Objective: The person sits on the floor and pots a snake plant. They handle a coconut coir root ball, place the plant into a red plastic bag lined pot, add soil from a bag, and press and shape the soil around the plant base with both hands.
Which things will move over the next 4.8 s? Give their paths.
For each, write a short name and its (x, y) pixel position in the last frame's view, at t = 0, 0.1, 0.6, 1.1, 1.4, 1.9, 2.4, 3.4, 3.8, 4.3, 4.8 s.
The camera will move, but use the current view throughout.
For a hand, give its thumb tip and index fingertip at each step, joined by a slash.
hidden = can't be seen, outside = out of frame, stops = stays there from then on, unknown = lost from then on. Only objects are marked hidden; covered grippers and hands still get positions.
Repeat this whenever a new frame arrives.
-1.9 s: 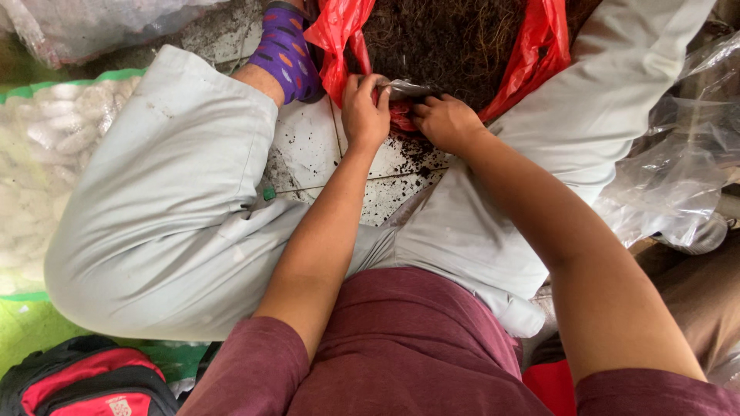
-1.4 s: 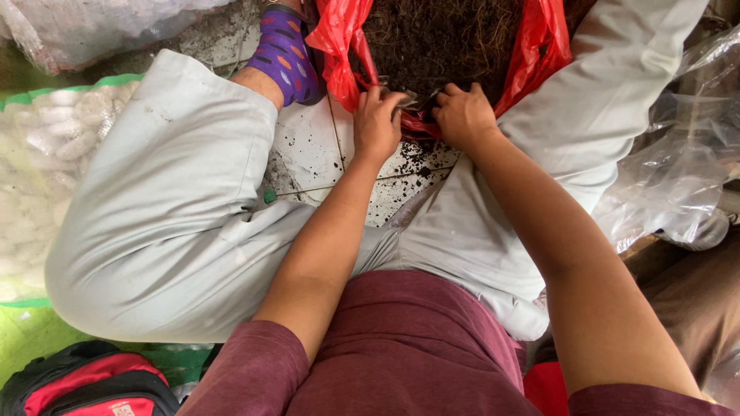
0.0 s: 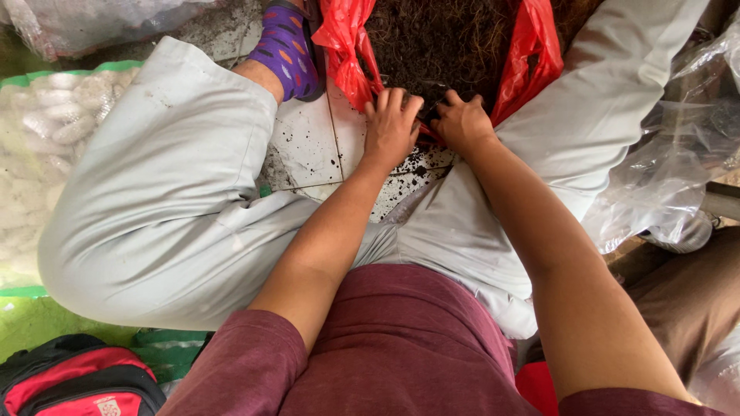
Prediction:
red plastic bag: (437, 51) (437, 52) (438, 57) (435, 64) (431, 46) (425, 45) (422, 42) (434, 43) stops
left hand: (419, 125)/(421, 99) (420, 129)/(422, 100) (424, 143)/(435, 124) (420, 146)/(425, 141) (418, 157)/(422, 149) (419, 152)/(421, 145) (417, 151)/(417, 144) (425, 146)/(424, 129) (425, 147)/(422, 132) (428, 137)/(428, 126) (427, 139)/(428, 129)
right hand: (442, 127)/(434, 125) (443, 130)/(431, 124) (449, 127)/(444, 122) (438, 129)/(482, 78) (428, 136)/(481, 85) (435, 128)/(470, 93) (439, 125)/(463, 88) (491, 37)/(492, 33) (451, 109)/(483, 79) (452, 112)/(479, 79) (461, 104)/(477, 86)

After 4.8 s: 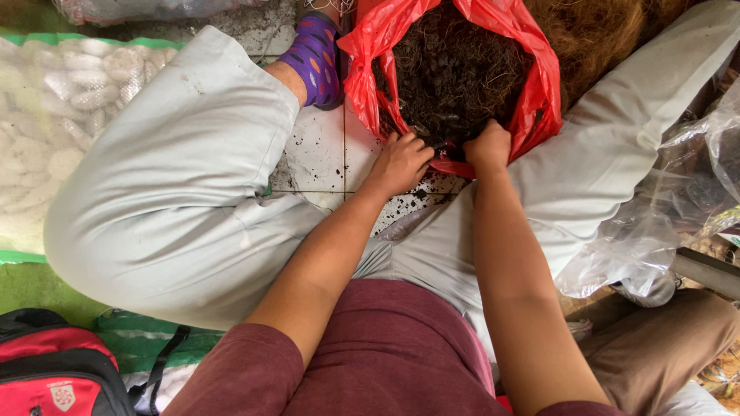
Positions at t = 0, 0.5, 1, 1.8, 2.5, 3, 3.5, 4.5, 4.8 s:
left hand: (428, 164)/(431, 154) (425, 170)/(428, 154) (425, 174)/(425, 156) (422, 168)/(423, 154) (419, 175)/(427, 144) (423, 175)/(419, 153) (420, 162)/(422, 137) (410, 132)/(415, 116) (404, 131)/(406, 117)
right hand: (464, 136)/(481, 122) (469, 111)/(482, 111) (424, 153)/(464, 118) (439, 135)/(464, 117) (428, 141)/(463, 128) (454, 135)/(463, 126) (453, 146)/(452, 145) (461, 139)/(465, 133) (429, 147)/(419, 134)

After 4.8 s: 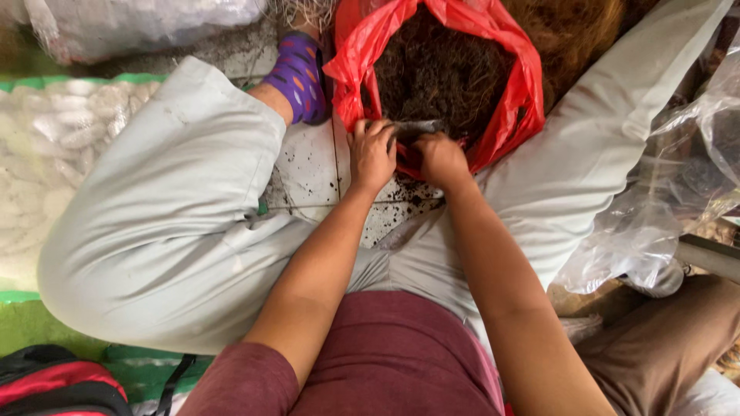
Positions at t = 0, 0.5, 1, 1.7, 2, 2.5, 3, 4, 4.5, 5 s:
left hand: (395, 138)/(396, 125) (394, 137)/(395, 124) (399, 140)/(403, 128) (403, 137)/(412, 121) (389, 123)/(396, 101) (400, 108)/(407, 88) (398, 119)/(403, 114) (388, 129)/(395, 130) (393, 123)/(398, 115) (433, 106)/(426, 82)
right hand: (422, 152)/(411, 140) (427, 153)/(411, 142) (437, 145)/(431, 143) (450, 135)/(455, 108) (444, 118)/(452, 110) (464, 95)/(471, 89) (427, 128)/(449, 113) (428, 129)/(427, 119) (449, 107)/(448, 105) (493, 42)/(494, 27)

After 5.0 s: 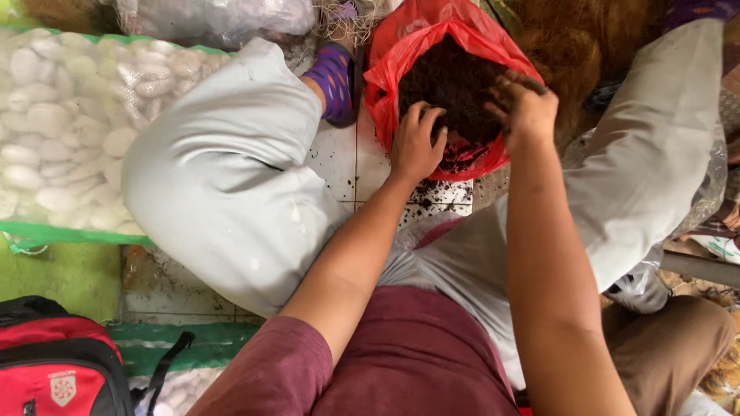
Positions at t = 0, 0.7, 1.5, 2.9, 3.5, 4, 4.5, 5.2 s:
red plastic bag: (449, 86) (449, 86) (438, 95) (431, 104) (431, 106) (446, 93) (455, 90) (455, 90)
snake plant leaf with yellow edges: hidden hidden hidden hidden hidden outside (440, 10) (430, 59)
left hand: (448, 123)/(443, 101) (460, 119)/(465, 95) (483, 125)/(481, 98) (473, 118)/(471, 95) (475, 116)/(472, 93) (480, 57)/(475, 41) (467, 42)/(463, 36) (441, 68)/(435, 61)

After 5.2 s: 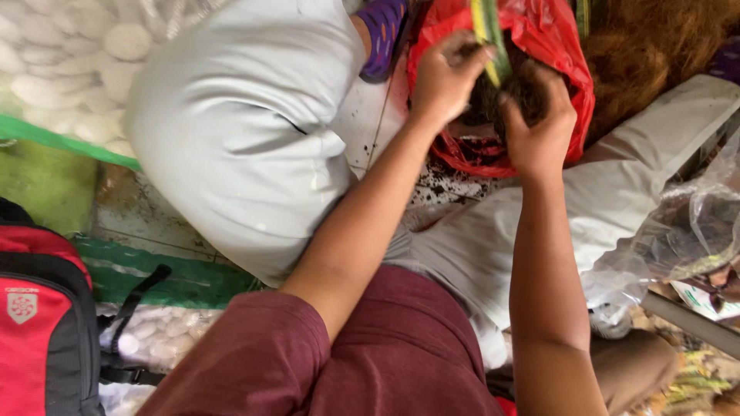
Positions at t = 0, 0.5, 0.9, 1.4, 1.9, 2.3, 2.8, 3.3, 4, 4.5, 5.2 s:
snake plant leaf with yellow edges: (488, 32) (457, 53) (461, 72) (470, 58) (568, 34) (562, 59) (553, 76) (573, 79) (546, 89) (557, 82) (568, 86)
clump of dark fibrous soil: hidden hidden hidden (576, 84) (537, 105) (511, 108) (490, 112) (496, 119) (481, 121) (495, 110) (498, 117)
left hand: (497, 47)/(492, 36) (463, 65)/(456, 54) (464, 95)/(458, 88) (475, 88)/(469, 77) (539, 67)/(542, 34) (524, 77)/(523, 33) (495, 107)/(488, 47) (495, 109)/(476, 61) (481, 123)/(483, 51) (488, 114)/(493, 49) (493, 109)/(487, 50)
right hand: (508, 98)/(532, 69) (460, 119)/(488, 69) (465, 143)/(471, 103) (581, 65)/(586, 51) (573, 83)/(546, 61) (545, 76)/(526, 63) (501, 92)/(498, 84) (509, 102)/(510, 91) (489, 110)/(491, 98) (505, 104)/(508, 92) (518, 97)/(516, 85)

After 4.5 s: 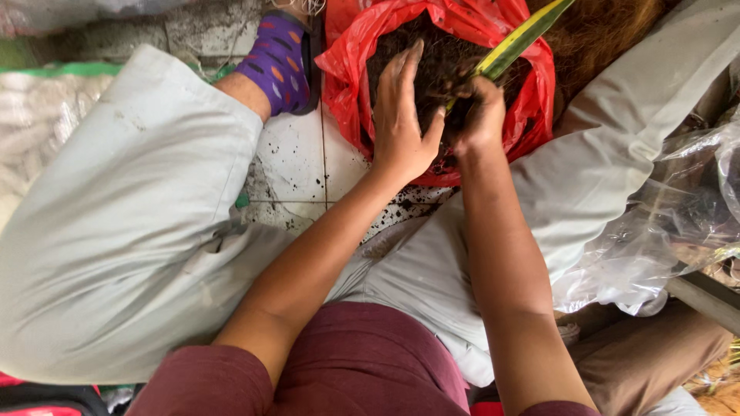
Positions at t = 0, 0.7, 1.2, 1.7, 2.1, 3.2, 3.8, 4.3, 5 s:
snake plant leaf with yellow edges: (518, 42) (531, 47) (508, 47) (523, 55) (523, 54) (485, 38) (494, 44) (510, 27) (516, 34)
clump of dark fibrous soil: (449, 99) (453, 107) (460, 106) (462, 111) (466, 110) (453, 97) (444, 107) (452, 102) (457, 99)
left hand: (441, 107)/(415, 45) (445, 101)/(412, 44) (456, 103)/(424, 49) (457, 114)/(424, 44) (460, 111)/(424, 44) (447, 92)/(389, 34) (450, 119)/(415, 38) (458, 115)/(422, 43) (459, 108)/(424, 54)
right hand: (463, 84)/(464, 68) (474, 75)/(469, 60) (526, 62)/(469, 51) (497, 69)/(470, 82) (509, 66)/(465, 75) (502, 65)/(460, 57) (474, 77)/(455, 81) (471, 73)/(463, 77) (484, 66)/(477, 75)

